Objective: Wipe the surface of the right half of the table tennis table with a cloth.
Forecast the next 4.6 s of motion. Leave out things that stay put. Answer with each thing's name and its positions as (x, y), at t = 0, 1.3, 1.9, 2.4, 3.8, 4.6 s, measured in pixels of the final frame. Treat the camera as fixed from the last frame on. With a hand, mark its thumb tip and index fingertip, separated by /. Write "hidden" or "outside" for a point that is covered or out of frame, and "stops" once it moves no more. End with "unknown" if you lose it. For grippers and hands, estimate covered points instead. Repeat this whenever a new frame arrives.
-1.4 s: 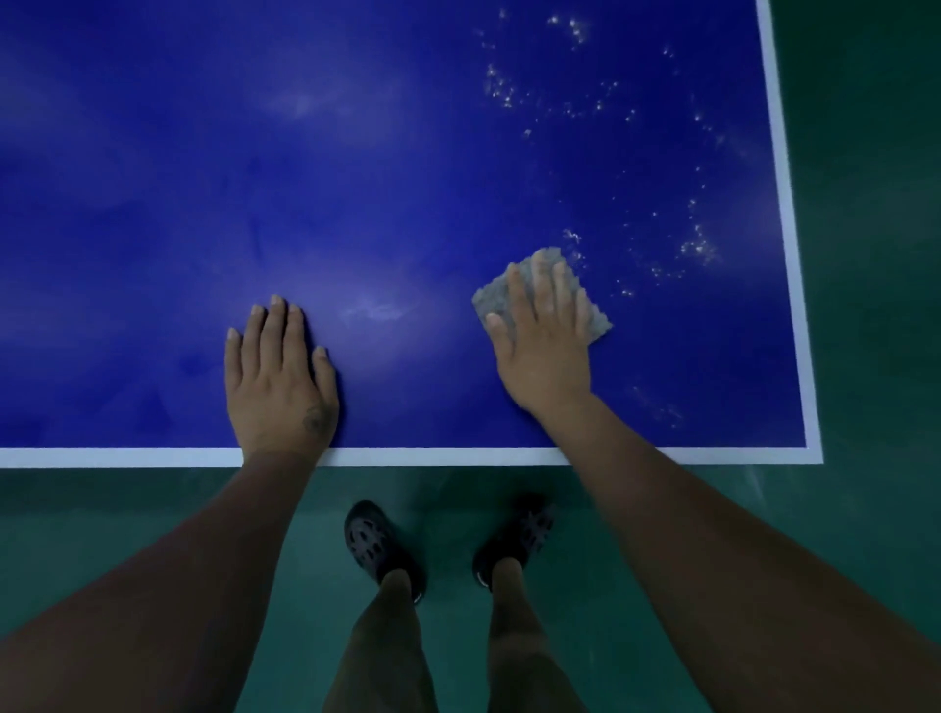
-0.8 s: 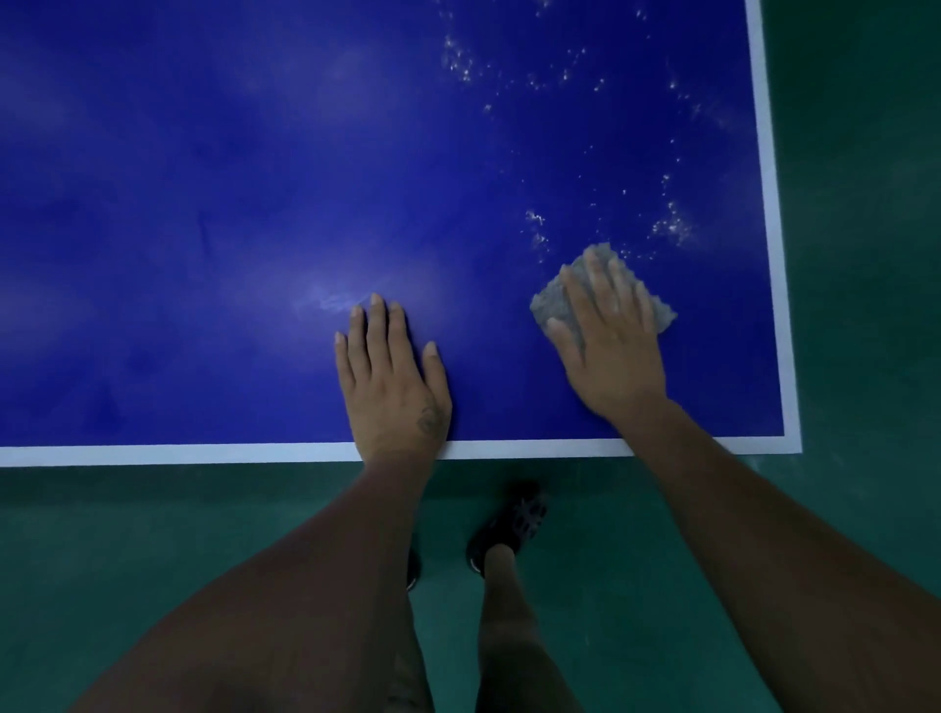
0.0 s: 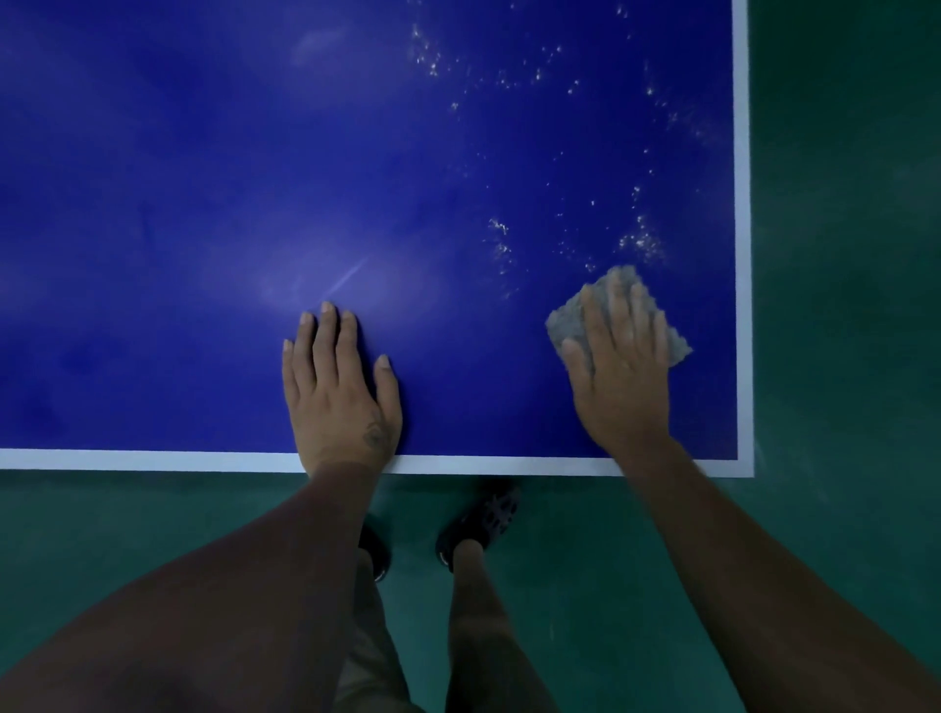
grey cloth: (617, 329) (668, 408) (517, 201) (495, 231) (564, 362) (619, 393)
left hand: (372, 354)/(331, 313) (369, 356)/(328, 312) (367, 358)/(328, 316) (370, 363)/(331, 321) (368, 364)/(330, 328) (595, 491)/(559, 477)
right hand: (577, 337)/(596, 286) (623, 412)/(651, 364) (474, 224)/(482, 167) (465, 267)/(453, 215) (555, 411)/(517, 367) (638, 438)/(583, 429)

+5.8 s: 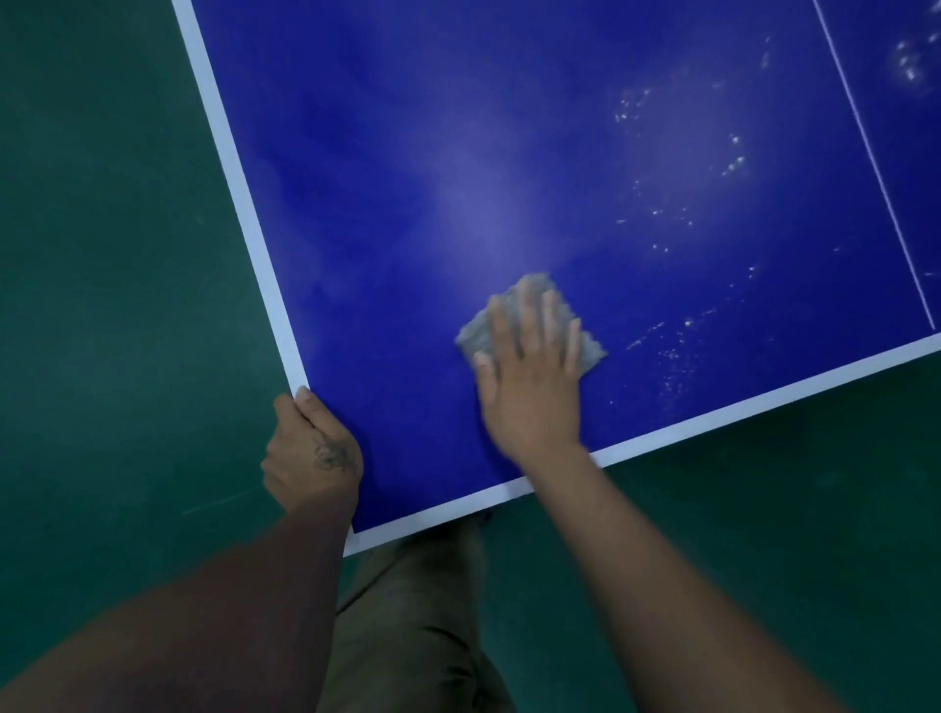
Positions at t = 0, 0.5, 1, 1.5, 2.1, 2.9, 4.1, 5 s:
grey cloth: (531, 340) (664, 300) (513, 296) (548, 280) (695, 234) (657, 309) (475, 258) (565, 212)
left hand: (295, 394)/(307, 427) (295, 392)/(308, 428) (296, 396)/(308, 425) (304, 395)/(289, 399) (469, 397)/(419, 382) (491, 393)/(441, 370) stops
right hand: (488, 351)/(508, 296) (625, 301)/(655, 257) (483, 331)/(474, 276) (513, 306)/(515, 247) (658, 258)/(657, 206) (632, 349)/(610, 299) (462, 298)/(434, 252) (541, 248)/(523, 198)

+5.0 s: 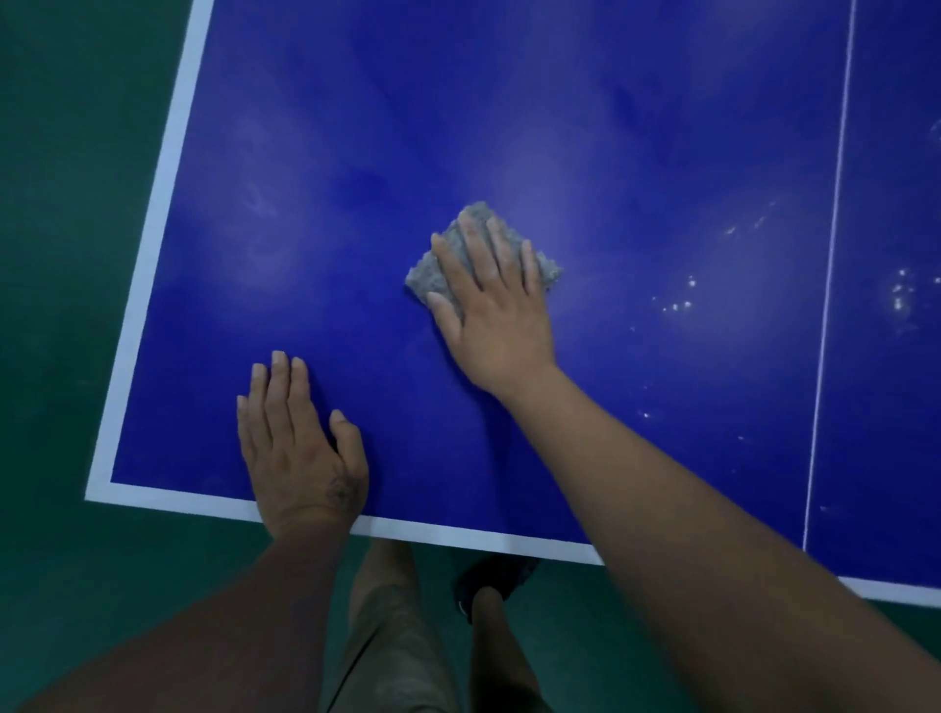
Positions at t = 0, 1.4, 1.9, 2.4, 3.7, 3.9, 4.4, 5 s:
grey cloth: (482, 269) (468, 348) (649, 318) (724, 377) (651, 422) (798, 425) (605, 334) (636, 333)
left hand: (327, 415)/(278, 364) (322, 416)/(276, 367) (323, 415)/(277, 365) (321, 414)/(278, 365) (506, 419)/(476, 369) stops
right hand: (439, 292)/(449, 236) (422, 368)/(435, 308) (604, 313)/(642, 268) (675, 373)/(703, 329) (609, 433)/(629, 380) (755, 422)/(772, 374) (564, 351)/(580, 297) (594, 347)/(613, 291)

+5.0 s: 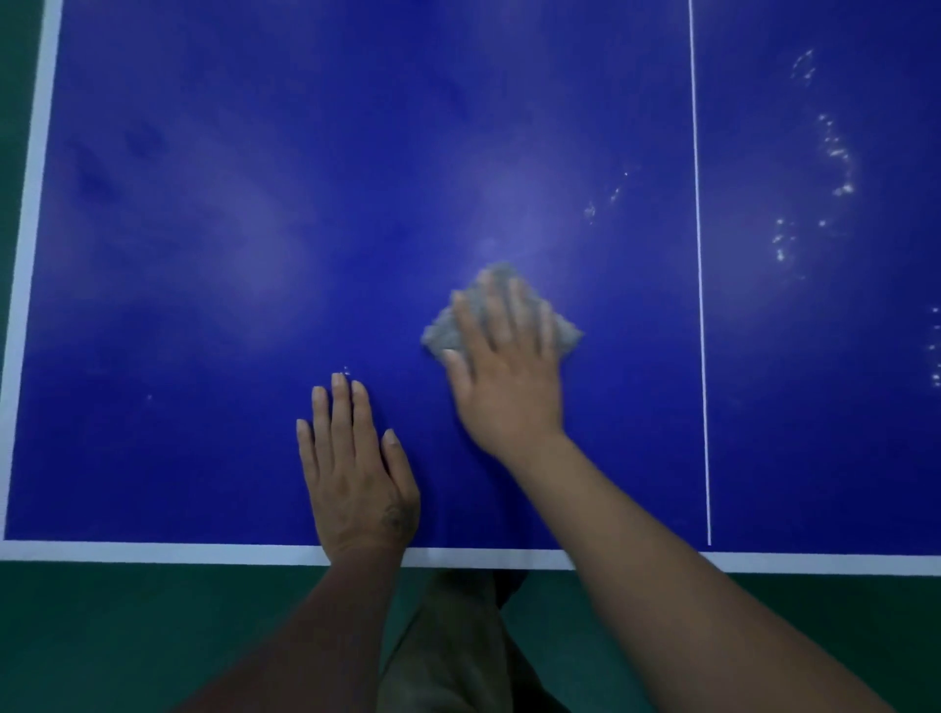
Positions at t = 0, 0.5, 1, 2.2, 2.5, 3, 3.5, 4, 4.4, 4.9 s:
grey cloth: (501, 328) (687, 285) (496, 178) (813, 309) (569, 366) (791, 330) (581, 494) (853, 347) (794, 519) (887, 342)
left hand: (377, 434)/(341, 389) (380, 436)/(342, 388) (383, 439)/(344, 391) (382, 437)/(343, 391) (380, 435)/(342, 391) (382, 435)/(341, 389) (380, 432)/(344, 388) (384, 437)/(344, 390) (607, 426)/(571, 372) (721, 441)/(681, 386)
right hand: (458, 348)/(472, 289) (642, 272)/(683, 233) (452, 192)/(470, 137) (768, 292)/(806, 258) (529, 388)/(538, 329) (739, 343)/(752, 291) (545, 526)/(545, 462) (801, 353)/(822, 302) (742, 535)/(756, 474) (835, 353)/(870, 298)

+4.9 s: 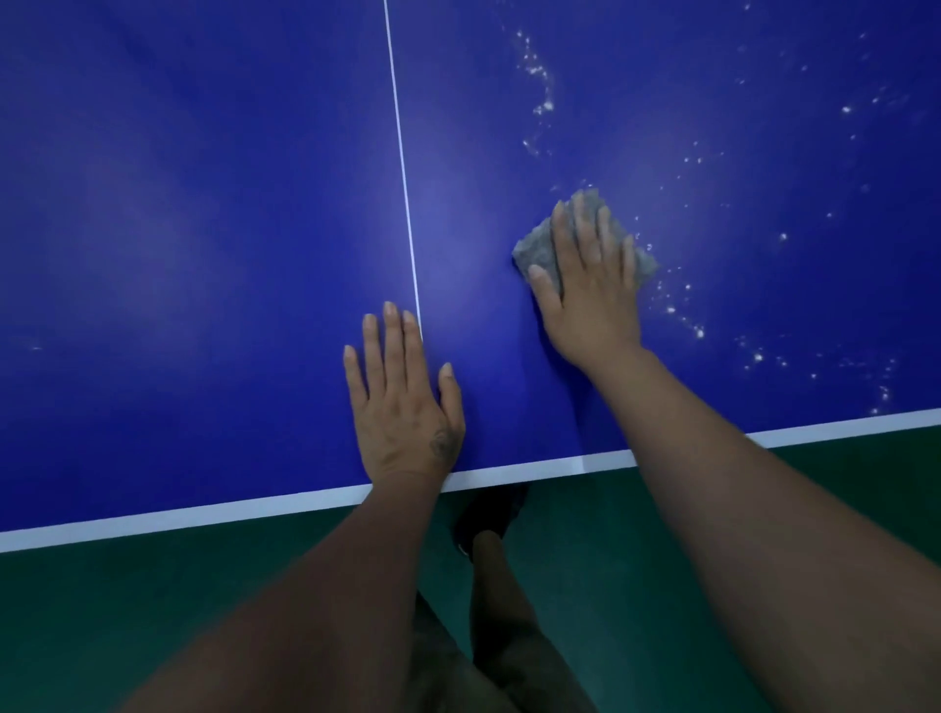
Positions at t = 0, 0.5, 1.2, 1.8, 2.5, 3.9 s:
grey cloth: (584, 251) (609, 354) (599, 394) (542, 223) (610, 208) (589, 234)
right hand: (541, 268)/(568, 211) (574, 385)/(578, 321) (557, 417)/(580, 356) (497, 248)/(521, 188) (569, 228)/(592, 169) (552, 259)/(560, 202)

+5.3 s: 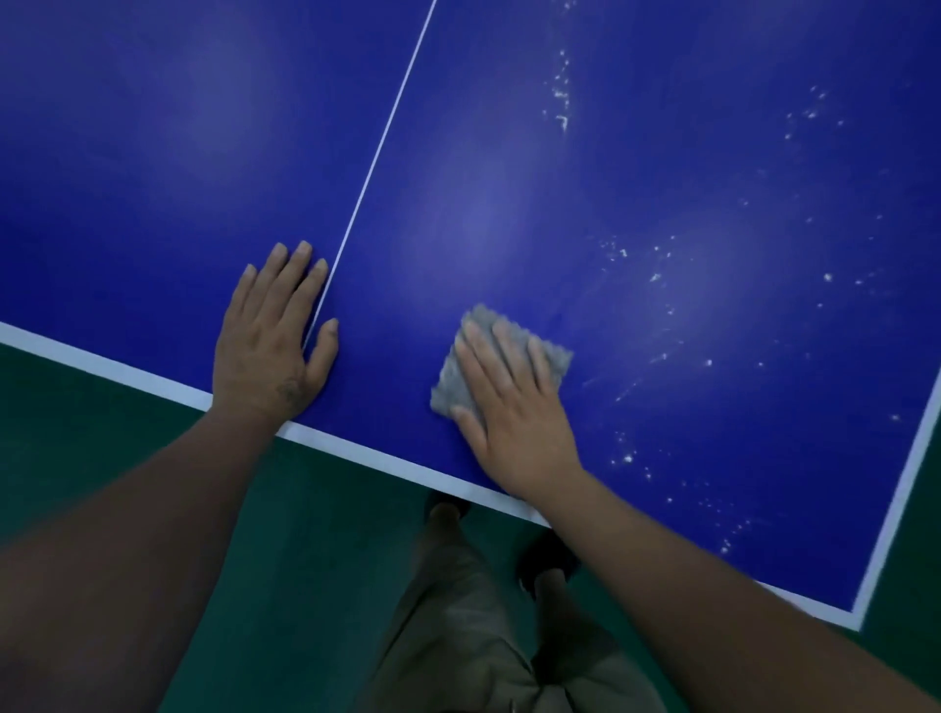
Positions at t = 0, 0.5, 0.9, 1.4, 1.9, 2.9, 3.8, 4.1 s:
grey cloth: (498, 373) (564, 209) (549, 346) (623, 176) (583, 340) (662, 231) (703, 288) (631, 428)
left hand: (326, 312)/(307, 257) (433, 366)/(381, 333) (434, 365)/(382, 333) (432, 365)/(381, 334) (430, 365)/(377, 334) (425, 370)/(379, 334) (431, 371)/(383, 332) (454, 392)/(441, 357)
right hand: (462, 398)/(472, 336) (530, 238)/(533, 177) (512, 375)/(524, 310) (582, 198)/(602, 138) (555, 374)/(544, 317) (619, 258)/(635, 200) (663, 303)/(690, 248) (603, 437)/(621, 384)

